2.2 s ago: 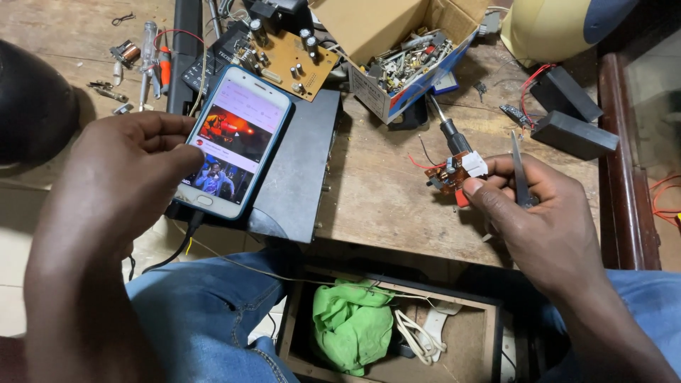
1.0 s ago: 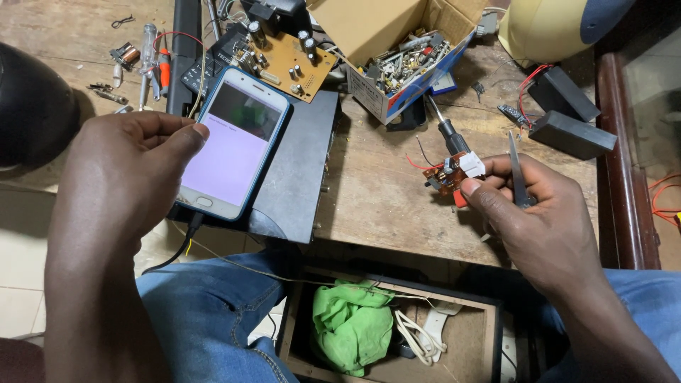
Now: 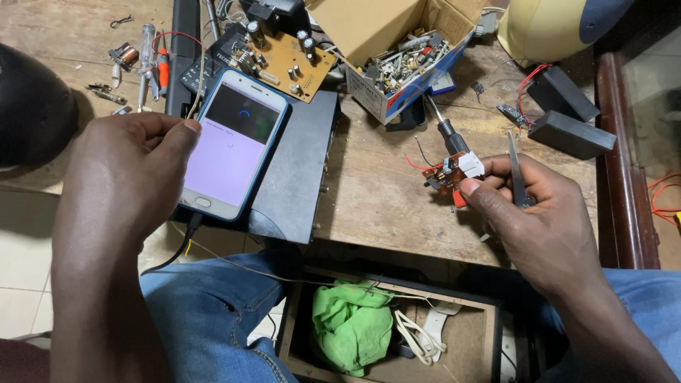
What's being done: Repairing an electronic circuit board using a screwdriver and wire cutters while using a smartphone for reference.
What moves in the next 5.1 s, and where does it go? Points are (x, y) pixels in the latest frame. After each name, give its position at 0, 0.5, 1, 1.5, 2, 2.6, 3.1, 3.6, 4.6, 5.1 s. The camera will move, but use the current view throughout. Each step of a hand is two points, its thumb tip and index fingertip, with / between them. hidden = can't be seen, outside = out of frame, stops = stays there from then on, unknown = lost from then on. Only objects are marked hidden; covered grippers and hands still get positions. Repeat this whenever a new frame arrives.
small circuit board with red capacitor and white socket: (453, 176) (453, 175) (452, 176) (453, 175) (453, 174) (452, 175) (456, 175) (455, 176) (419, 155) (440, 169)
metal scissors with broken blue handle: (518, 186) (518, 187) (517, 186) (517, 187) (518, 186) (517, 186) (519, 189) (521, 187) (481, 209) (475, 236)
left hand: (193, 123)/(201, 148) (193, 123)/(201, 153) (193, 124)/(164, 178) (263, 175)/(199, 140) (261, 176)/(208, 142) (265, 170)/(215, 123) (407, 174)/(385, 123) (443, 175)/(445, 174) (412, 150)/(405, 136) (426, 165)/(440, 142)
right hand: (466, 184)/(467, 179) (466, 183)/(467, 179) (466, 183)/(466, 180) (465, 184)/(466, 178) (465, 183)/(466, 178) (465, 185)/(465, 175) (475, 182)/(468, 177) (483, 177)/(470, 169) (474, 187)/(450, 187) (455, 203)/(433, 199)

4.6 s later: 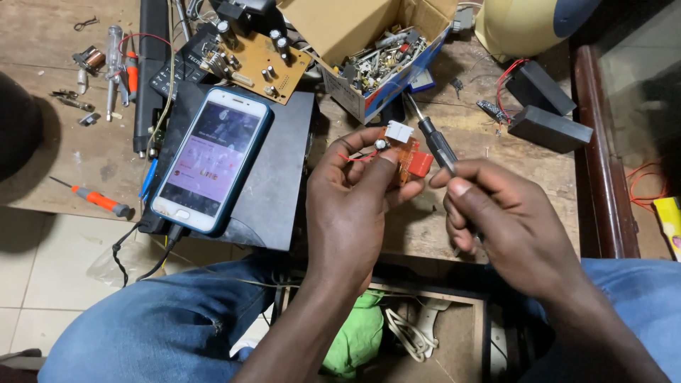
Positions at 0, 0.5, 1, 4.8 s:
small circuit board with red capacitor and white socket: (400, 155) (422, 169) (423, 178) (397, 130)
metal scissors with broken blue handle: (464, 207) (460, 235) (456, 252) (445, 180)
left hand: (393, 150)/(386, 136) (407, 165)/(420, 141) (430, 173)/(424, 150) (394, 125)/(392, 106)
right hand: (456, 185)/(433, 186) (438, 202)/(416, 199) (432, 206)/(429, 213) (647, 136)/(623, 66)

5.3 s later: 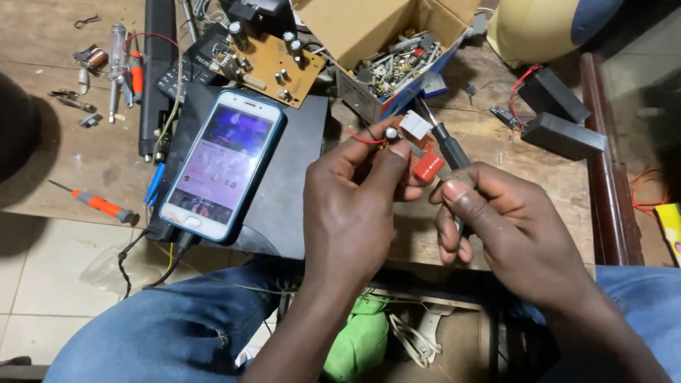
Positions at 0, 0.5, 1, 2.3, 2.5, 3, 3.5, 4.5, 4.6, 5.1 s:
small circuit board with red capacitor and white socket: (413, 149) (427, 157) (421, 157) (418, 155) (414, 156) (428, 156) (432, 167) (441, 162) (426, 152) (420, 150)
metal scissors with broken blue handle: (447, 194) (460, 196) (443, 189) (439, 195) (438, 196) (463, 201) (459, 200) (468, 194) (454, 193) (453, 189)
left hand: (402, 145)/(407, 122) (412, 148)/(427, 124) (409, 150)/(425, 132) (452, 164)/(430, 131) (439, 173)/(422, 135) (452, 179)/(438, 131) (437, 157)/(441, 144) (433, 166)/(433, 132) (413, 156)/(417, 120) (403, 145)/(418, 124)
right hand: (449, 190)/(429, 204) (450, 207)/(425, 225) (438, 208)/(428, 211) (459, 216)/(457, 218) (445, 215)/(433, 194) (449, 204)/(429, 216) (446, 205)/(454, 237) (455, 200)/(440, 224) (454, 205)/(433, 232) (451, 202)/(431, 230)

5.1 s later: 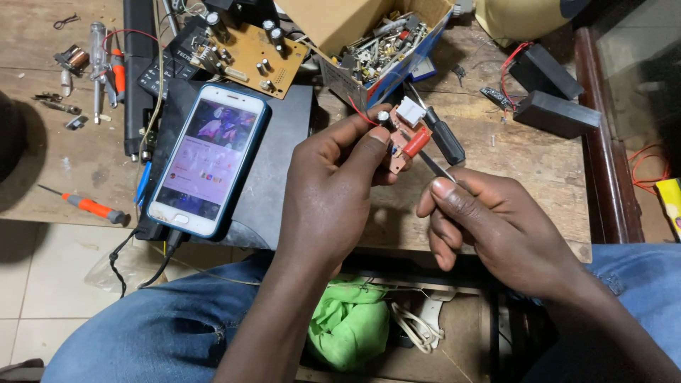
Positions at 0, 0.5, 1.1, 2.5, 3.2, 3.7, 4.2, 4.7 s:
small circuit board with red capacitor and white socket: (403, 135) (411, 145) (414, 144) (406, 141) (450, 169) (454, 174) (448, 151) (436, 136)
metal scissors with broken blue handle: (442, 173) (443, 183) (446, 182) (448, 183) (527, 140) (522, 141) (534, 176) (535, 158)
left hand: (386, 130)/(401, 108) (392, 139)/(404, 117) (390, 139)/(405, 114) (389, 139)/(399, 114) (439, 169)/(442, 135) (448, 171)/(453, 148) (455, 164)/(441, 122) (441, 162)/(417, 105)
right hand: (438, 186)/(421, 216) (430, 190)/(453, 223) (435, 189)/(461, 214) (433, 191)/(459, 213) (474, 158)/(469, 151) (478, 167)/(467, 158) (466, 166)/(475, 143) (455, 176)/(470, 146)

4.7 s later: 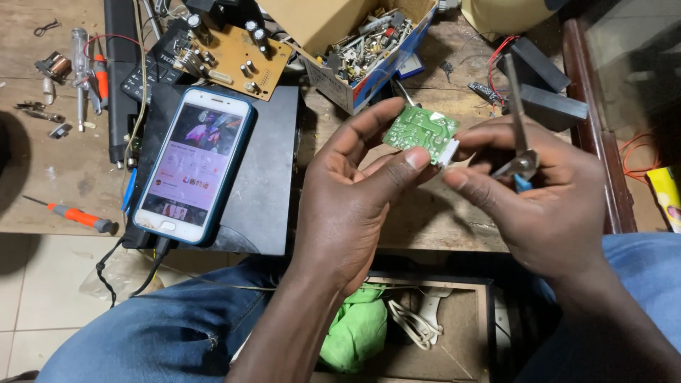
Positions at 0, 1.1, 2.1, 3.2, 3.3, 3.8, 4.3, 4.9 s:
small circuit board with red capacitor and white socket: (422, 134) (438, 155) (455, 153) (440, 150) (439, 152) (435, 152) (440, 151) (444, 167)
metal scissors with broken blue handle: (522, 153) (523, 159) (536, 152) (529, 155) (537, 153) (537, 151) (531, 154) (515, 169)
left hand: (427, 161)/(403, 103) (437, 177)/(447, 115) (436, 167)/(452, 139) (453, 174)/(441, 111) (454, 175)/(448, 115) (447, 174)/(431, 96) (454, 173)/(435, 109) (441, 183)/(463, 132)
right hand: (443, 174)/(458, 143) (449, 174)/(460, 133) (464, 158)/(473, 141) (464, 170)/(473, 144) (465, 174)/(478, 146) (460, 176)/(475, 146) (463, 174)/(470, 150) (446, 184)/(460, 153)

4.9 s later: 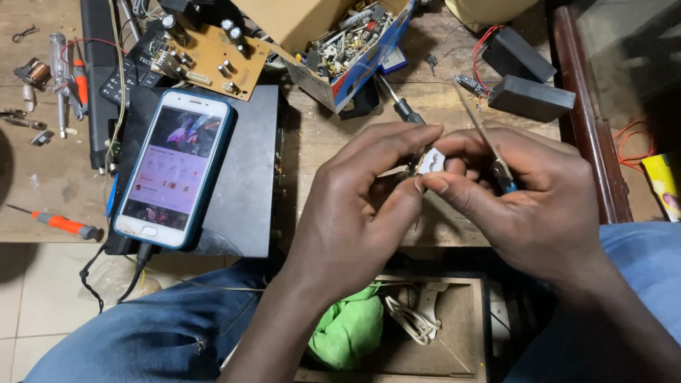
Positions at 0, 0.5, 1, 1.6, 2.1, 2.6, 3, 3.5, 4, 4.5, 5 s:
small circuit board with red capacitor and white socket: (424, 163) (422, 165) (417, 173) (417, 173) (421, 167) (440, 165) (446, 160) (455, 162) (452, 162) (417, 154) (374, 159)
metal scissors with broken blue handle: (497, 163) (499, 172) (504, 158) (506, 154) (512, 146) (512, 134) (503, 139) (522, 145) (515, 147) (491, 137) (450, 167)
left hand: (419, 179)/(439, 127) (422, 185)/(436, 125) (434, 190)/(435, 135) (435, 190)/(431, 140) (439, 189)/(431, 128) (433, 185)/(440, 151) (428, 173)/(443, 156) (428, 180)/(454, 162) (423, 180)/(449, 162) (393, 151)/(413, 132) (369, 120)/(384, 141)
right hand: (428, 180)/(441, 148) (443, 178)/(448, 150) (443, 185)/(442, 164) (446, 181)/(443, 155) (443, 176)/(444, 144) (447, 169)/(457, 144) (453, 165)/(465, 169) (458, 175)/(466, 162) (454, 181)/(462, 156) (473, 156)/(450, 140) (445, 185)/(420, 157)

